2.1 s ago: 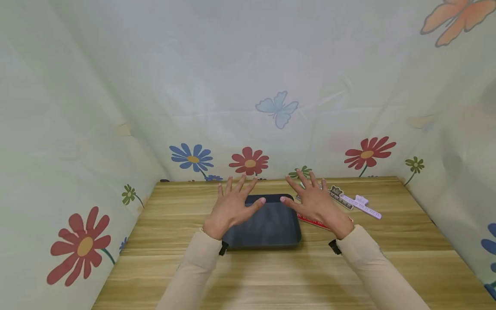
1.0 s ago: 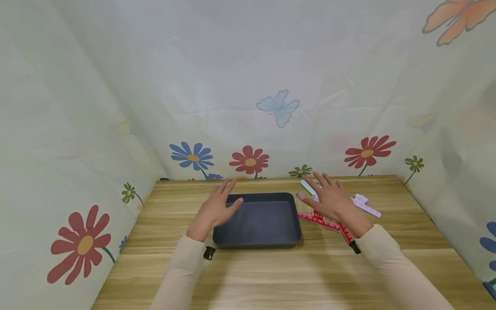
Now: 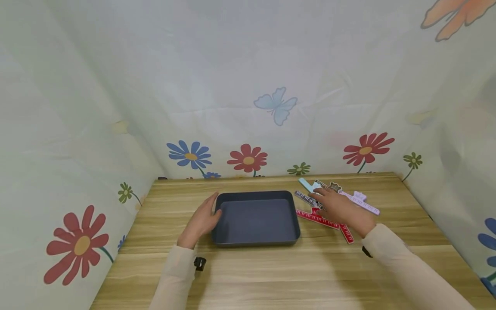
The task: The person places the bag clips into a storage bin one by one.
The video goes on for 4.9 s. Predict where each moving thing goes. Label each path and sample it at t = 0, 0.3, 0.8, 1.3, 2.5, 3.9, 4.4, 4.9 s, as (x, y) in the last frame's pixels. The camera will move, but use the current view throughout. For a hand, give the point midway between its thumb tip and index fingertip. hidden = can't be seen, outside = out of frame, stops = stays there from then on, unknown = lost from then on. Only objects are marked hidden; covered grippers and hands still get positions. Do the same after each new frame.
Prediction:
red bag clip: (317, 218) (317, 218) (317, 218) (316, 217) (315, 216) (301, 205) (288, 201) (273, 203)
right hand: (306, 202) (308, 206) (309, 210) (307, 212) (308, 211) (297, 200) (284, 199) (270, 199)

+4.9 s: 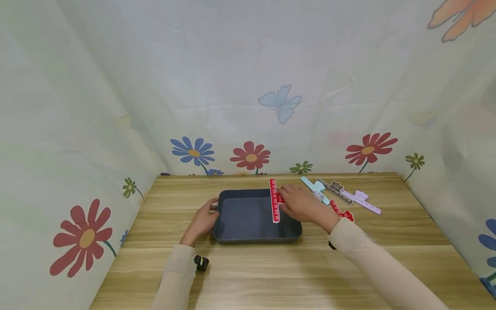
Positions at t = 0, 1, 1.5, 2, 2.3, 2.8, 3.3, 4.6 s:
red bag clip: (276, 201) (252, 205) (244, 211) (236, 213) (231, 216) (230, 219) stops
right hand: (273, 197) (250, 201) (242, 207) (234, 208) (230, 211) (229, 213) (224, 213) (242, 203)

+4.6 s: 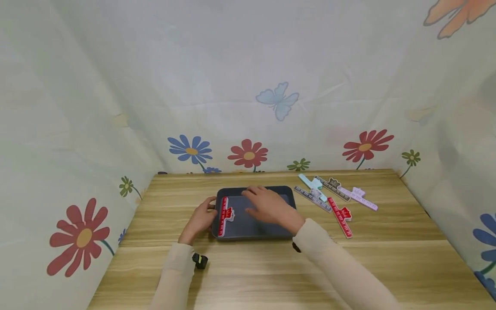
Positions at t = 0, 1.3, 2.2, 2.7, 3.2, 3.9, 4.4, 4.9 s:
red bag clip: (341, 216) (341, 216) (341, 216) (341, 216) (341, 217) (342, 210) (331, 204) (321, 200)
right hand: (240, 201) (314, 193) (331, 205) (332, 211) (334, 211) (335, 207) (326, 201) (317, 196)

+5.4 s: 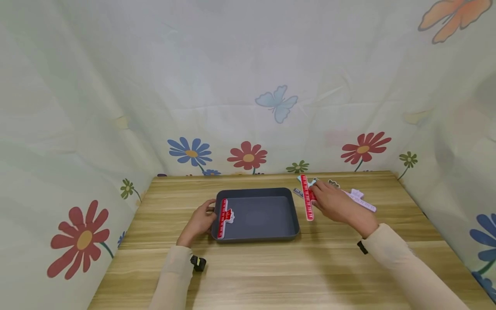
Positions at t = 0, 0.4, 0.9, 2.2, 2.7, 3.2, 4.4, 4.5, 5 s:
red bag clip: (308, 197) (293, 197) (276, 197) (248, 210) (239, 213) (236, 216) stops
right hand: (304, 195) (289, 193) (272, 194) (246, 208) (237, 208) (234, 210) (234, 206) (236, 204) (243, 195)

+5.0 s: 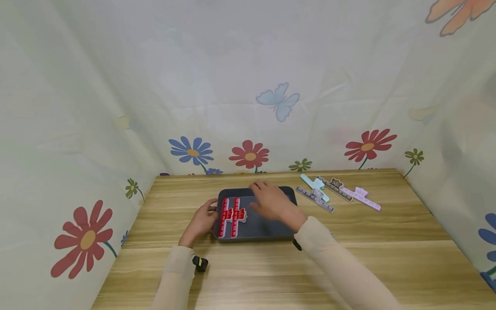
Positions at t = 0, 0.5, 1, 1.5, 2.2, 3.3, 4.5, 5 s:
right hand: (245, 195) (264, 185) (288, 180) (306, 180) (315, 181) (312, 192) (308, 195) (308, 194)

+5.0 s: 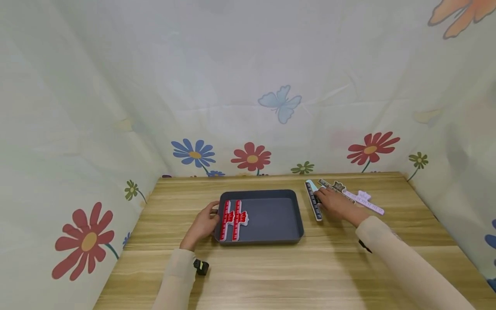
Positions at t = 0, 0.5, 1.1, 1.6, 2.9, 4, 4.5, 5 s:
translucent dark gray bag clip: (315, 201) (317, 198) (315, 196) (310, 197) (275, 194) (254, 214) (252, 219) (249, 220)
right hand: (310, 197) (313, 195) (311, 193) (306, 194) (272, 192) (252, 211) (249, 214) (246, 215)

